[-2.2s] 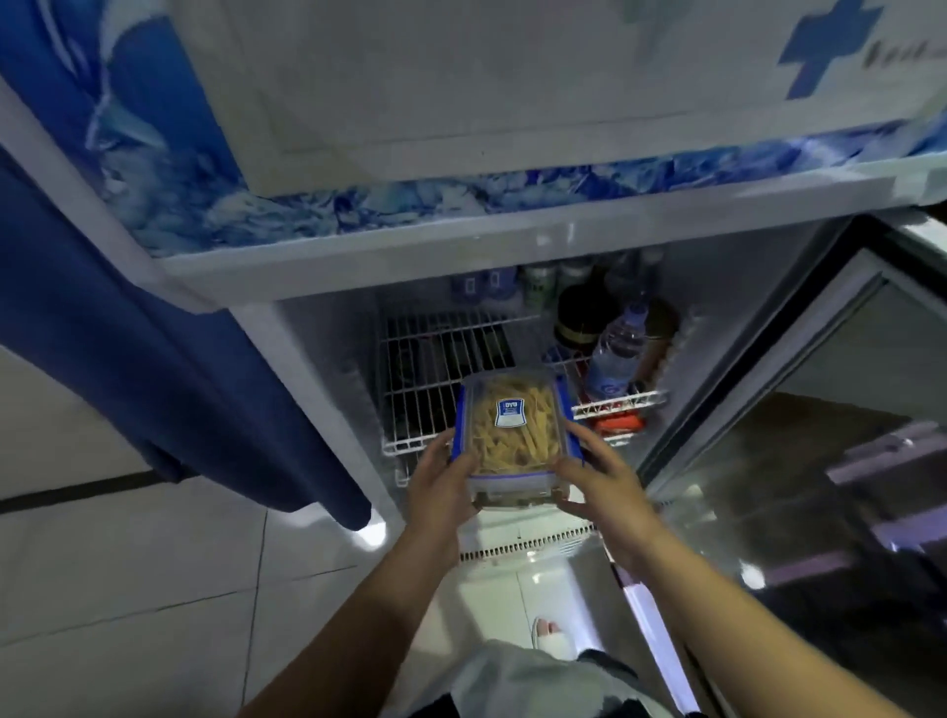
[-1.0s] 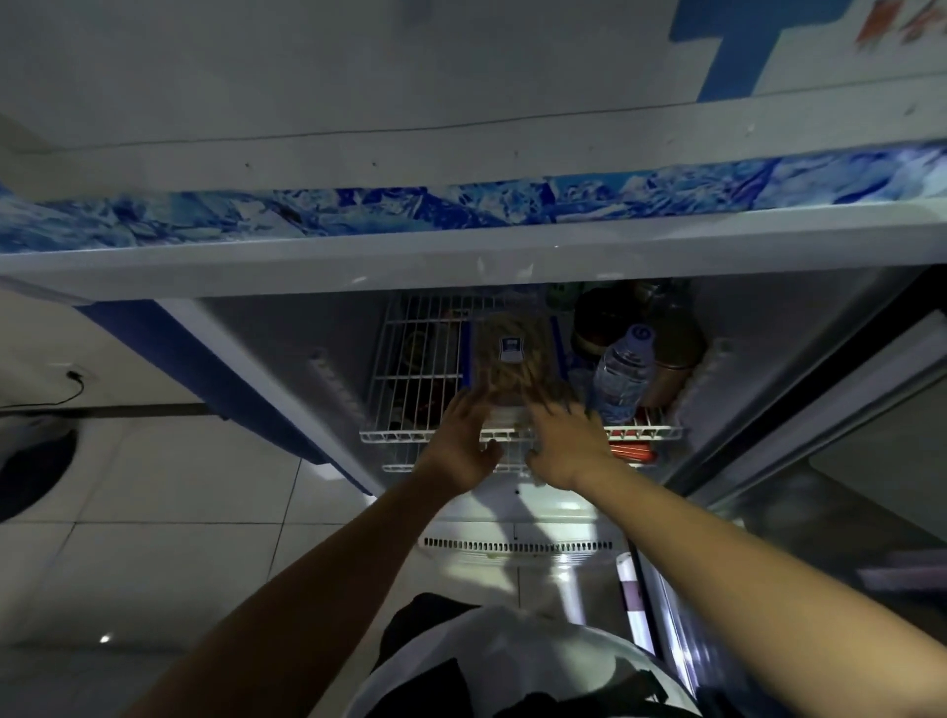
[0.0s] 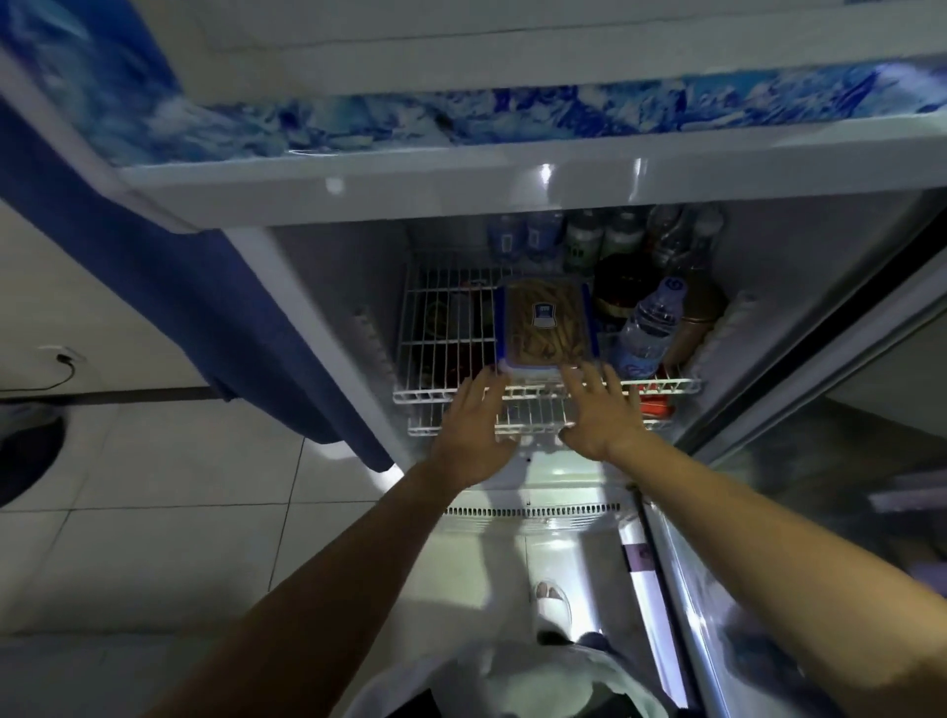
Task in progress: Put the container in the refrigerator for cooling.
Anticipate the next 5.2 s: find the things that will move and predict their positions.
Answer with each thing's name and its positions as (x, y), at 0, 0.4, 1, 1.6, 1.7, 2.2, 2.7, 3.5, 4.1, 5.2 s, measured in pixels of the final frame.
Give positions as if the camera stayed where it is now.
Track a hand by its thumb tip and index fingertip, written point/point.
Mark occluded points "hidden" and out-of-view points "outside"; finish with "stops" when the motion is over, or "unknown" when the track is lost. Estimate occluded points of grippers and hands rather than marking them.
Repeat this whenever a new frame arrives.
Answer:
left hand: (514, 438)/(502, 369) (244, 657)/(205, 584) outside unknown
right hand: (557, 432)/(566, 361) (265, 625)/(267, 535) outside unknown

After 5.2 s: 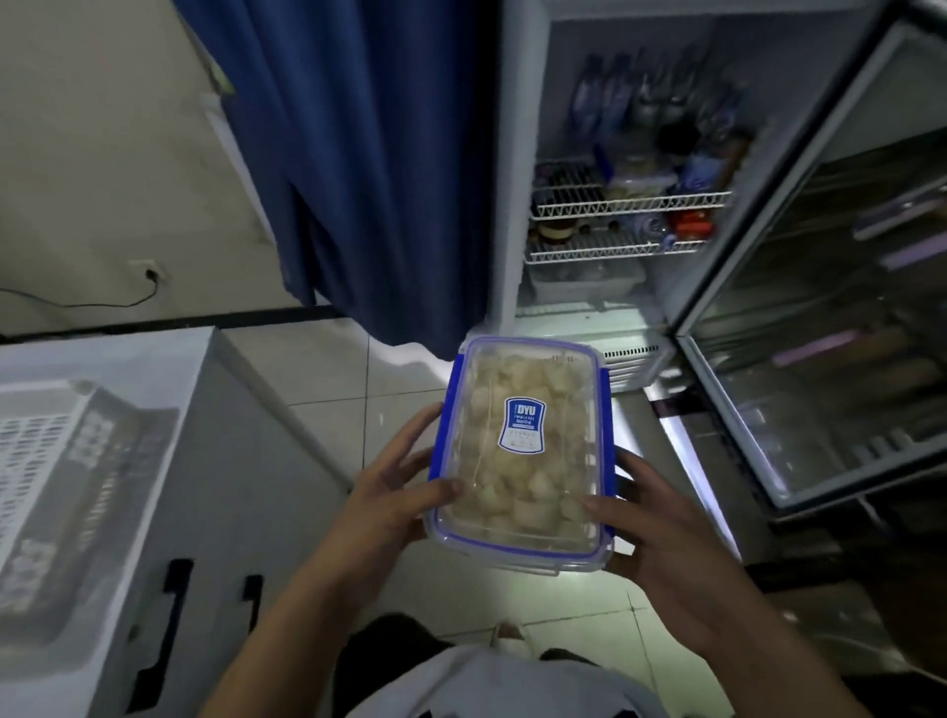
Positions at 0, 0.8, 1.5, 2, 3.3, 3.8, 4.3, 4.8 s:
blue-clip container of food cubes: (525, 449) (590, 178) (631, 141) (605, 151) (592, 146) (595, 156) stops
glass refrigerator door: (836, 281) (836, 281) (836, 281) (836, 281) (836, 281) (836, 281) (836, 281) (906, 285)
left hand: (471, 496)/(455, 405) (552, 240)/(552, 216) (627, 195)/(611, 162) (588, 207)/(601, 172) (575, 199)/(597, 162) (657, 188)/(636, 155) (816, 169)/(830, 123) outside
right hand: (581, 504)/(581, 445) (622, 238)/(626, 215) (641, 189)/(638, 188) (626, 182)/(620, 194) (631, 197)/(630, 168) (660, 182)/(658, 165) (904, 120)/(920, 103) outside

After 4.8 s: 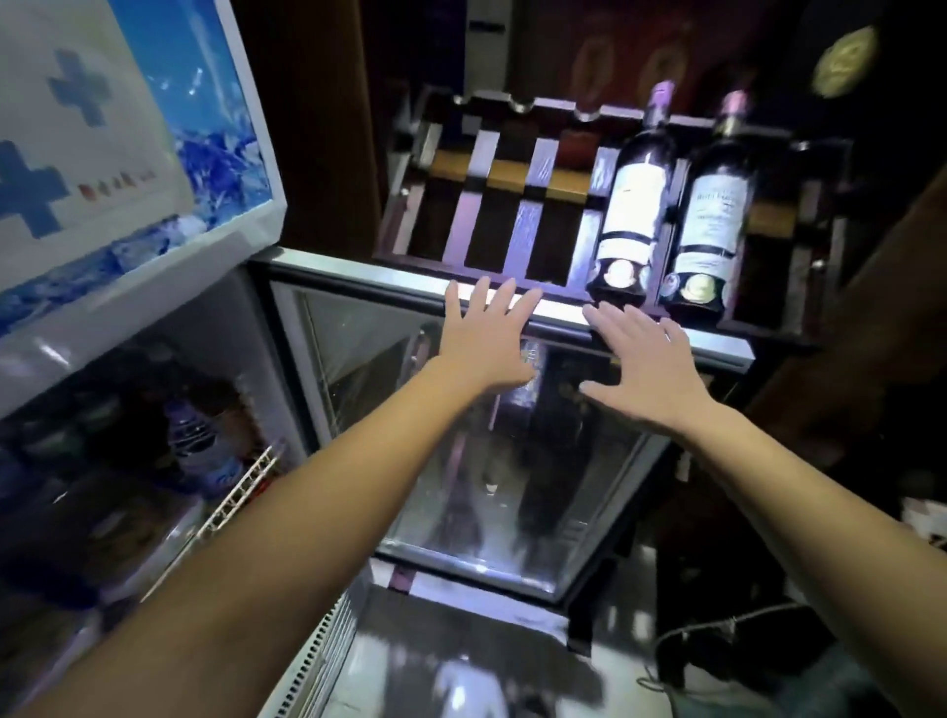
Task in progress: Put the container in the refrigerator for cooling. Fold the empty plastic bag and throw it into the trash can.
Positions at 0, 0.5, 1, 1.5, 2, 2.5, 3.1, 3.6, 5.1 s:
glass refrigerator door: (481, 429) (512, 497) (343, 623) (116, 643) (93, 605) outside hidden hidden hidden
left hand: (534, 363)/(536, 286) (494, 394)/(500, 350) (335, 644)/(308, 531) outside outside outside unknown
right hand: (582, 383)/(586, 312) (622, 471)/(568, 404) (409, 612)/(326, 541) outside outside outside unknown

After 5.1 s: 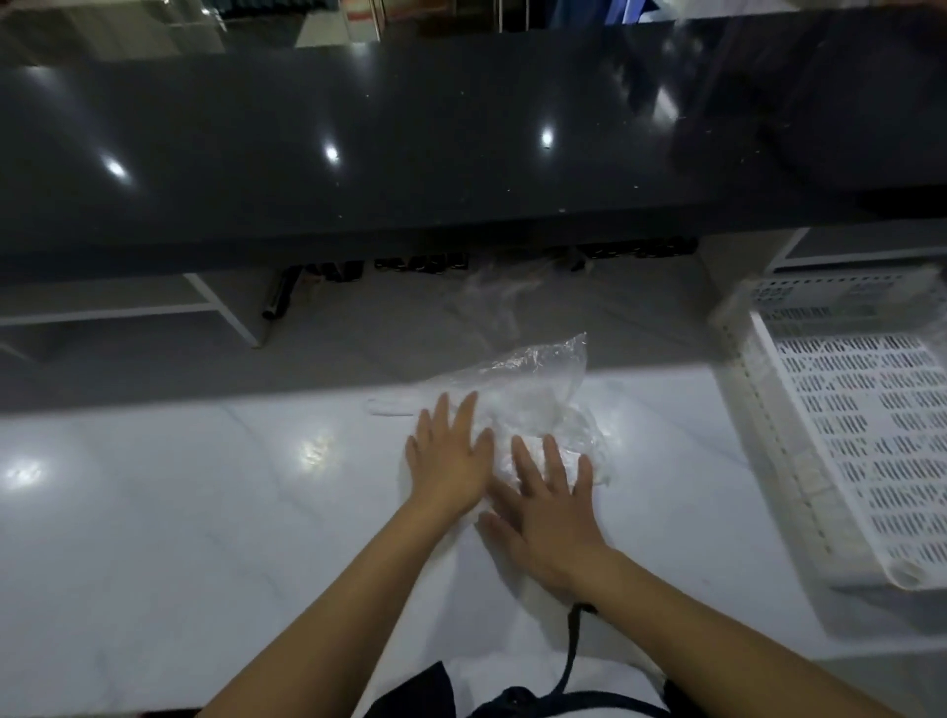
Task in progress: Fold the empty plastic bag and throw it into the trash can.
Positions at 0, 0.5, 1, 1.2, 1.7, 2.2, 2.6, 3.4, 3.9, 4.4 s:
clear plastic bag: (511, 415) (492, 445) (513, 441) (521, 438) (505, 457) (483, 464) (470, 454) (480, 463) (470, 467) (483, 473)
clear plastic bag: (500, 296) (500, 296) (500, 296) (496, 297) (495, 326) (413, 413) (443, 428) (477, 457) (473, 463) (481, 464)
left hand: (485, 426)/(473, 391) (466, 456)/(453, 412) (507, 369)/(505, 334) (521, 359)/(504, 329) (448, 361)/(443, 330) (404, 464)/(389, 471) (529, 513)/(517, 521) (498, 451)/(485, 404) (464, 453)/(445, 406) (481, 436)/(491, 368)
right hand: (482, 510)/(479, 459) (517, 440)/(529, 394) (527, 443)/(538, 399) (527, 442)/(536, 401) (534, 443)/(539, 398) (528, 438)/(528, 406) (523, 448)/(532, 404) (583, 484)/(575, 403) (526, 464)/(543, 411) (533, 467)/(542, 415)

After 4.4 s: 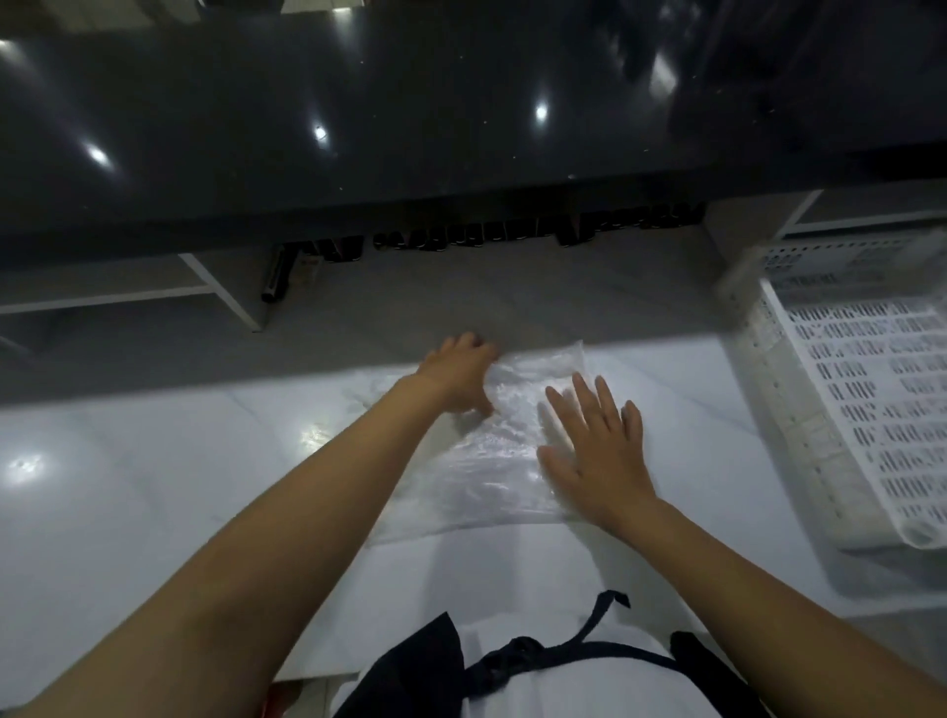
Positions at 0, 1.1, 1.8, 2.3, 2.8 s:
clear plastic bag: (496, 449) (488, 479) (486, 486) (472, 509) outside
clear plastic bag: (491, 441) (488, 477) (483, 484) (468, 508) outside
left hand: (489, 413)/(497, 345) (513, 502)/(529, 476) (508, 500)/(510, 452) (499, 575)/(490, 565) outside
right hand: (544, 442)/(551, 390) (600, 492)/(580, 486) (548, 526)/(552, 445) (520, 529)/(505, 522) outside

